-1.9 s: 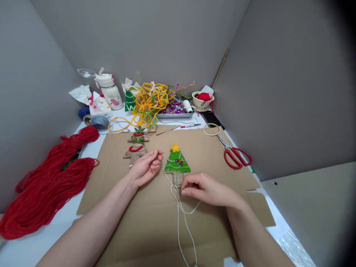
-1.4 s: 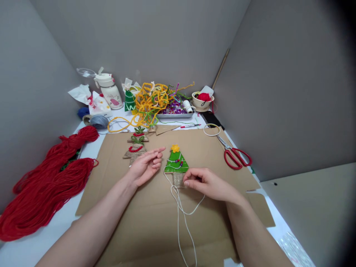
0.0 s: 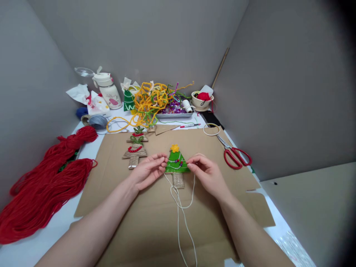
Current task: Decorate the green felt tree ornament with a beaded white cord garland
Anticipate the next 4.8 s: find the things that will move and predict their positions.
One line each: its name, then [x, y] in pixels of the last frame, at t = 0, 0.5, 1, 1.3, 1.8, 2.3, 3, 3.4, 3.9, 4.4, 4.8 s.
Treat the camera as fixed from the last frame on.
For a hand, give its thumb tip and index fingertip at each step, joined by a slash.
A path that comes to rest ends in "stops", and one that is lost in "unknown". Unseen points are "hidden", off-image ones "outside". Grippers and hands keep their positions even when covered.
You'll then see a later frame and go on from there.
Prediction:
left hand: [165, 160]/[166, 157] [171, 166]/[172, 164] [171, 166]/[174, 164] [171, 167]/[177, 160] [169, 163]/[171, 165] [170, 165]/[171, 164] [172, 168]/[174, 164] [169, 162]/[173, 160] [169, 163]/[171, 162] [170, 165]/[171, 164] [173, 167]/[172, 164]
right hand: [190, 164]/[188, 165] [181, 172]/[176, 170] [180, 170]/[175, 170] [182, 166]/[181, 168] [181, 169]/[180, 171] [178, 171]/[178, 174] [178, 169]/[178, 172] [183, 165]/[183, 167] [179, 169]/[180, 172] stops

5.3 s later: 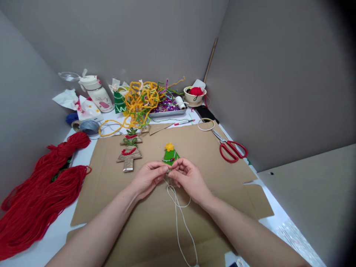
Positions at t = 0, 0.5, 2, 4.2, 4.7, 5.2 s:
white cord: [177, 204] [178, 204] [173, 222] hidden hidden [228, 218]
left hand: [168, 168]/[169, 168] [171, 182]/[171, 184] [172, 206]/[169, 204] [162, 168]/[163, 168] stops
right hand: [169, 171]/[173, 168] [171, 180]/[170, 178] unknown

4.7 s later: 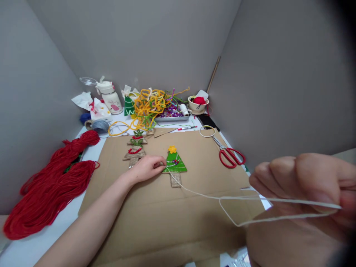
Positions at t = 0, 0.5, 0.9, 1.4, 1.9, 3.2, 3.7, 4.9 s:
white cord: hidden [220, 199] [213, 194] [212, 200] [205, 190] [198, 193] [197, 191] [204, 178]
left hand: [163, 167]/[165, 168] [163, 166]/[165, 166] [163, 166]/[164, 166] [160, 158]/[162, 158] [157, 156]/[158, 154] [173, 113]/[175, 111] [168, 95]/[175, 101] [167, 169]/[163, 167]

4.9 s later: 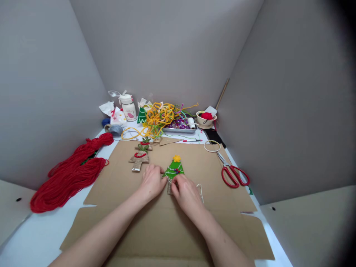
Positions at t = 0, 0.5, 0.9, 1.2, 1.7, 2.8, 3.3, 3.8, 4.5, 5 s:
green felt tree ornament: [175, 171] [176, 172] [176, 171] [180, 169] [178, 172] [171, 160] [171, 161] [166, 157] [171, 160] [177, 167]
white cord: [200, 191] [189, 195] [192, 194] [188, 195] [173, 181] [171, 181] [169, 196] [167, 207] [162, 216] [155, 179]
left hand: [166, 176]/[163, 174] [169, 176]/[166, 173] [169, 174]/[167, 172] [175, 171]/[172, 166] [175, 171]/[175, 166] [166, 165]/[167, 160] [166, 165]/[167, 156] [161, 161]/[161, 152] [165, 164]/[165, 154] [169, 167]/[172, 161]
right hand: [175, 182]/[174, 185] [183, 176]/[183, 180] [192, 177]/[193, 182] [188, 178]/[189, 183] [172, 159]/[173, 163] [211, 179]/[207, 177] unknown

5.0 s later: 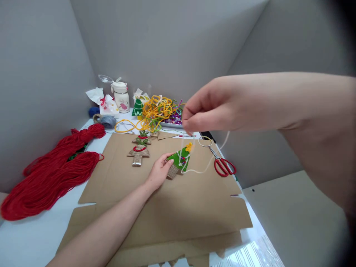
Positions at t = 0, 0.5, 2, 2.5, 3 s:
green felt tree ornament: [180, 160] [184, 165] [186, 173] [185, 172] [183, 172]
white cord: [175, 171] [167, 143] [172, 147] [176, 148] [179, 148]
left hand: [175, 160]/[175, 154] [178, 164]/[179, 157] [181, 166]/[180, 164] [181, 165]/[181, 165] [180, 164]/[176, 164]

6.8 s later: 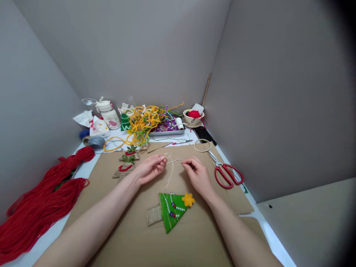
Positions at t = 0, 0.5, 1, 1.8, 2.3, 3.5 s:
left hand: [164, 158]/[165, 157] [168, 169]/[169, 167] [169, 169]/[170, 168] stops
right hand: [185, 164]/[182, 165] [178, 170]/[173, 168] [178, 170]/[173, 170] stops

